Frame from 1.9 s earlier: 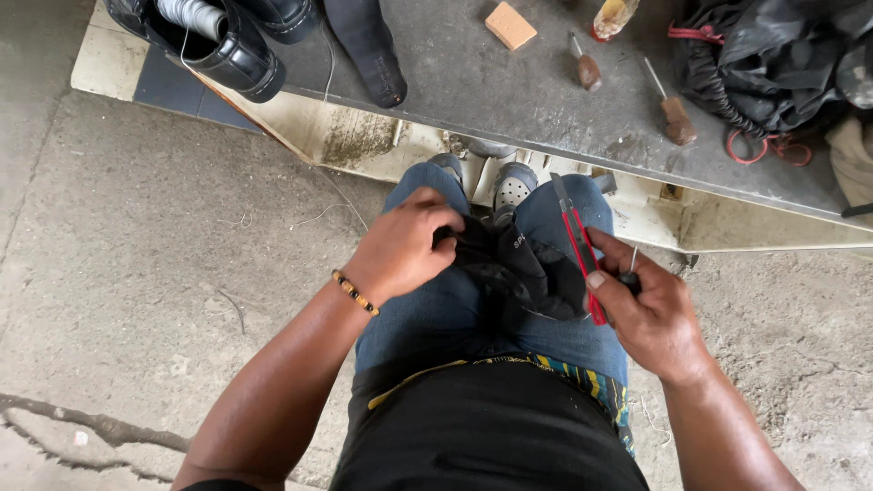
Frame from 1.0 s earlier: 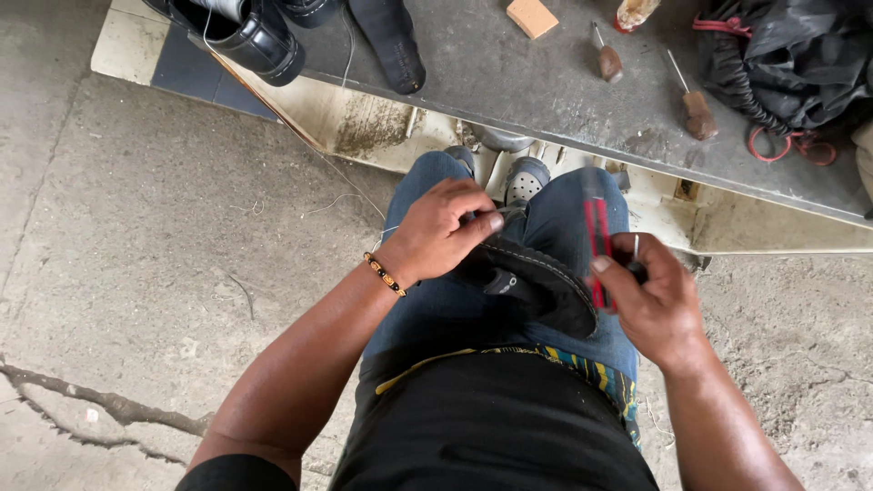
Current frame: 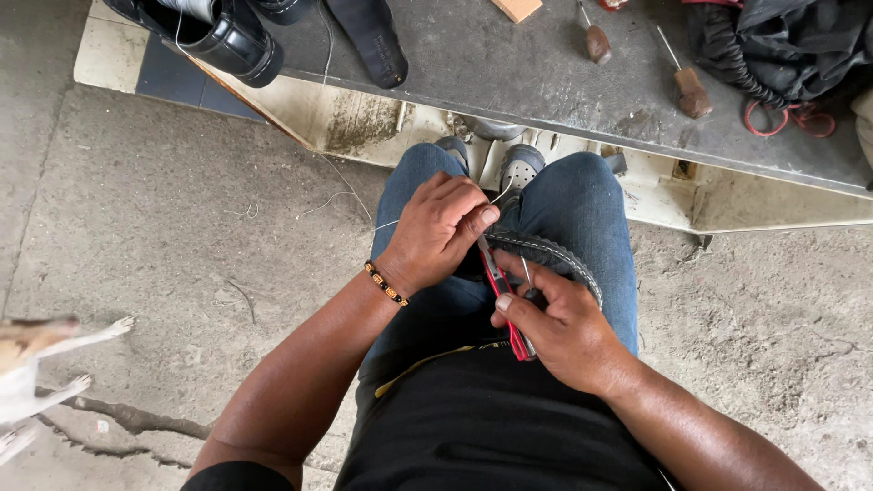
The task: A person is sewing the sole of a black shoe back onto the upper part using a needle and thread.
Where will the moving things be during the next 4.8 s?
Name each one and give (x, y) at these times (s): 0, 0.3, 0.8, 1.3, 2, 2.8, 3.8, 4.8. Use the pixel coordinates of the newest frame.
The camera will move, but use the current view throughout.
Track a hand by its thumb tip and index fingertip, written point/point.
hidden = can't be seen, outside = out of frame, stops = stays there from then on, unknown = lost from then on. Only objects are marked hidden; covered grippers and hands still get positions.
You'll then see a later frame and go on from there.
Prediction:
black shoe with stitched sole: (539, 262) (533, 262) (531, 263) (524, 262) (529, 266) (523, 271) (580, 262) (496, 242)
red utility knife: (503, 297) (527, 308) (510, 311) (618, 204) (643, 58) (650, 76) stops
black-handled stitching awl: (532, 291) (570, 316) (550, 308) (658, 229) hidden hidden (648, 245) (582, 264)
long white thread: (385, 226) (385, 225) (384, 227) (384, 224) (395, 216) (427, 225) (410, 250) (378, 247)
short white thread piece: (502, 192) (501, 188) (497, 186) (507, 165) (517, 145) (424, 168) stops
left hand: (492, 210)/(478, 219) (489, 206)/(476, 216) (488, 201)/(478, 213) (495, 176)/(480, 185) (504, 175)/(495, 186) (437, 190)/(429, 169) (637, 432)/(661, 426) (475, 224)/(469, 221)
right hand: (501, 300)/(494, 258) (534, 320)/(519, 276) (515, 317)/(500, 286) (607, 230)/(626, 201) (643, 106)/(662, 81) (539, 284)/(552, 245) (612, 258)/(603, 234) (533, 261)/(534, 235)

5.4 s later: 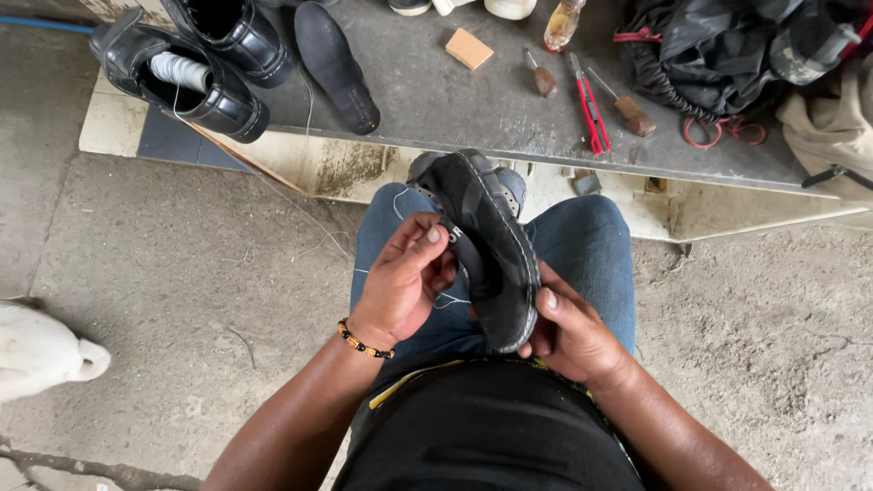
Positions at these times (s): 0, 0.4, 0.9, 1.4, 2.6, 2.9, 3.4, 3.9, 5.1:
black shoe with stitched sole: (484, 250) (484, 259) (471, 274) (468, 283) (498, 289) (497, 262) (427, 270) (441, 263) (439, 310)
black-handled stitching awl: (539, 293) (533, 306) (526, 321) (559, 276) (559, 258) (570, 297) (507, 241) (516, 247) (499, 271)
left hand: (444, 228)/(445, 231) (460, 243)/(456, 233) (451, 259)/(451, 260) (468, 271)/(464, 263) (484, 316)/(475, 259) (498, 301)/(490, 273) (389, 339)/(399, 329) (401, 318)/(399, 266) (436, 358)/(422, 376)
right hand: (538, 297)/(503, 255) (516, 351)/(507, 267) (504, 366)/(495, 275) (525, 296)/(525, 235) (513, 294)/(527, 214) (504, 334)/(533, 251) (486, 242)/(487, 224) (475, 256)/(485, 226) (481, 277)/(459, 270)

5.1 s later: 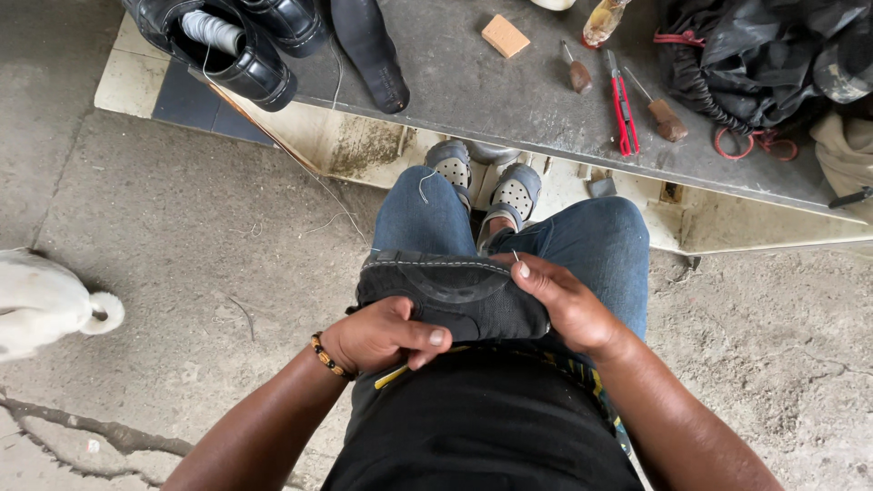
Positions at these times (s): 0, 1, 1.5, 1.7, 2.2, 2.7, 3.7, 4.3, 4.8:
black shoe with stitched sole: (453, 296) (459, 318) (462, 317) (457, 312) (464, 311) (465, 308) (501, 290) (539, 264) (554, 233)
black-handled stitching awl: (518, 262) hidden hidden hidden hidden hidden hidden (610, 249) (633, 234)
long white thread: (371, 248) (371, 248) (371, 248) (371, 248) (371, 248) (371, 248) (371, 248) (371, 248) (407, 267)
left hand: (445, 344)/(429, 360) (455, 346)/(435, 364) (455, 335)/(448, 354) (455, 327)/(449, 347) (461, 321)/(451, 345) (462, 319)/(447, 348) (478, 308)/(468, 310) (515, 304)/(518, 273) (511, 245)/(517, 216)
right hand: (501, 266)/(476, 257) (505, 288)/(485, 292) (500, 290)/(487, 304) (507, 290)/(497, 312) (511, 287)/(503, 314) (514, 287)/(507, 314) (554, 274)/(507, 311) (623, 250)/(569, 275) (610, 221)/(608, 237)

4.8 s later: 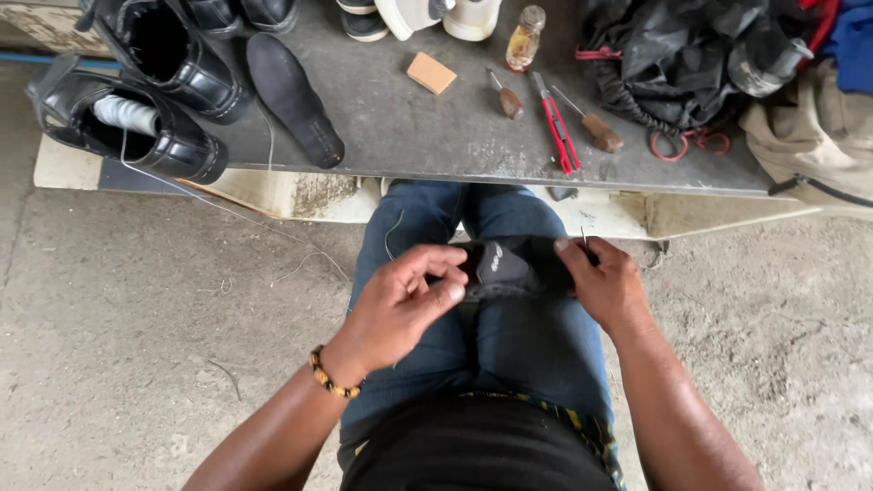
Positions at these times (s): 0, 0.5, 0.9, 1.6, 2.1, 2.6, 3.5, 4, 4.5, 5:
black shoe with stitched sole: (507, 269) (491, 286) (491, 286) (476, 280) (448, 260) (463, 293) (476, 301) (485, 298) (479, 298) (472, 300)
black-handled stitching awl: (588, 250) (589, 324) (605, 334) (571, 268) (513, 245) (523, 268) (512, 267) stops
black insole: (293, 100) (293, 100) (293, 100) (284, 94) (299, 82) (420, 254) (455, 278) (473, 275) (460, 279) (447, 283)
long white thread: (358, 358) (385, 372) (356, 322) (419, 350) stops
left hand: (463, 293)/(466, 260) (578, 413)/(601, 387) (489, 314)/(497, 295) (351, 169)/(332, 142) (325, 116)/(285, 97) (377, 285)/(393, 262) (433, 327)/(433, 292) (458, 314)/(460, 278) (452, 291)/(440, 295) (439, 308)/(444, 260)
right hand: (564, 240)/(566, 254) (580, 327)/(544, 319) (578, 344)/(568, 352) (536, 266)/(541, 248) (490, 261)/(502, 243) (499, 279)/(494, 256) (494, 279)/(486, 255) stops

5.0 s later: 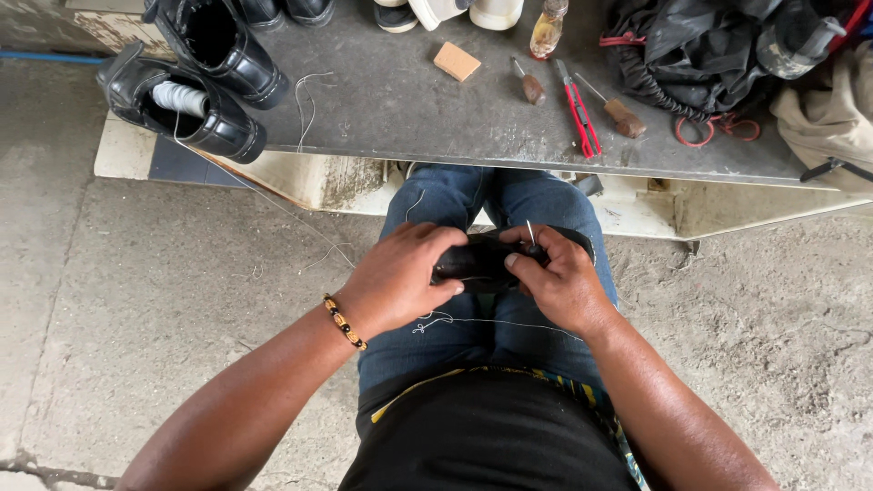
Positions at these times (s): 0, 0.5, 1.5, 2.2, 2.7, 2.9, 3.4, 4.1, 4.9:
black shoe with stitched sole: (488, 263) (493, 263) (496, 263) (490, 268) (495, 264) (497, 265) (495, 270) (489, 281) (481, 290)
black-handled stitching awl: (535, 248) (535, 252) (537, 256) (530, 254) (528, 256) (532, 256) (530, 261) (533, 266) (541, 281)
black insole: (468, 261) hidden hidden hidden hidden hidden hidden hidden (468, 289)
left hand: (459, 286)/(466, 240) (471, 288)/(469, 268) (463, 258)/(463, 256) (462, 297)/(462, 275) (470, 266)/(464, 271) (480, 278)/(471, 282) (486, 300)/(487, 260) (459, 282)/(457, 279) (442, 281)/(437, 277)
right hand: (514, 259)/(506, 237) (514, 261)/(510, 240) (517, 266)/(513, 247) (510, 264)/(504, 249) (510, 267)/(504, 252) (510, 265)/(506, 252) (503, 267)/(498, 250) (510, 276)/(504, 262) (513, 291)/(508, 279)

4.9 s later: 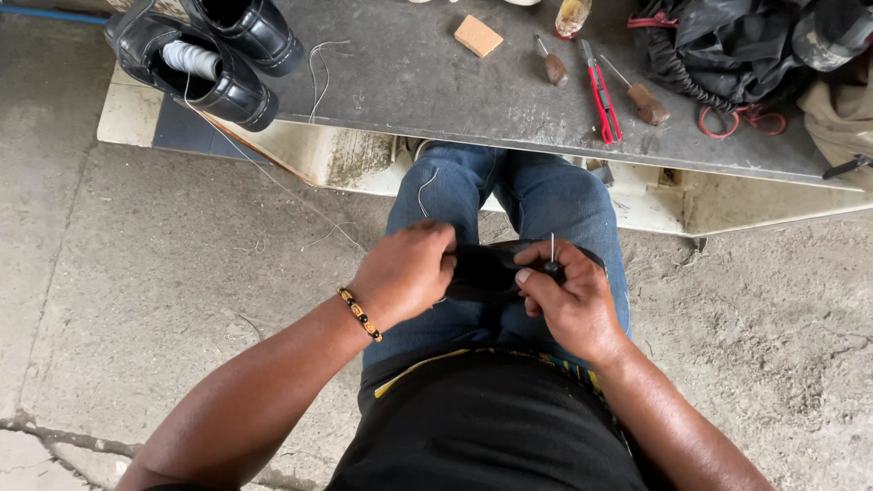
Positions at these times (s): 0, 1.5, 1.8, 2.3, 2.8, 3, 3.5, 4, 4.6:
black shoe with stitched sole: (491, 273) (487, 268) (491, 269) (495, 264) (499, 263) (500, 263) (505, 266) (511, 265) (515, 261)
black-handled stitching awl: (552, 266) (536, 272) (535, 272) (533, 266) (532, 265) (537, 263) (541, 257) (551, 260) (565, 246)
black insole: (477, 271) hidden hidden hidden hidden hidden hidden hidden (502, 251)
left hand: (452, 262)/(446, 258) (445, 240)/(451, 226) (453, 229)/(458, 226) (477, 270)/(482, 248) (479, 283)/(483, 255) (477, 277)/(479, 260) (486, 279)/(484, 264) (491, 272)/(493, 257) (480, 235)/(485, 235)
right hand: (523, 275)/(519, 262) (512, 281)/(508, 267) (513, 280)/(508, 265) (506, 271)/(503, 255) (511, 271)/(510, 255) (513, 270)/(512, 254) (514, 265)/(511, 252) (527, 269)/(523, 252) (546, 258)/(540, 245)

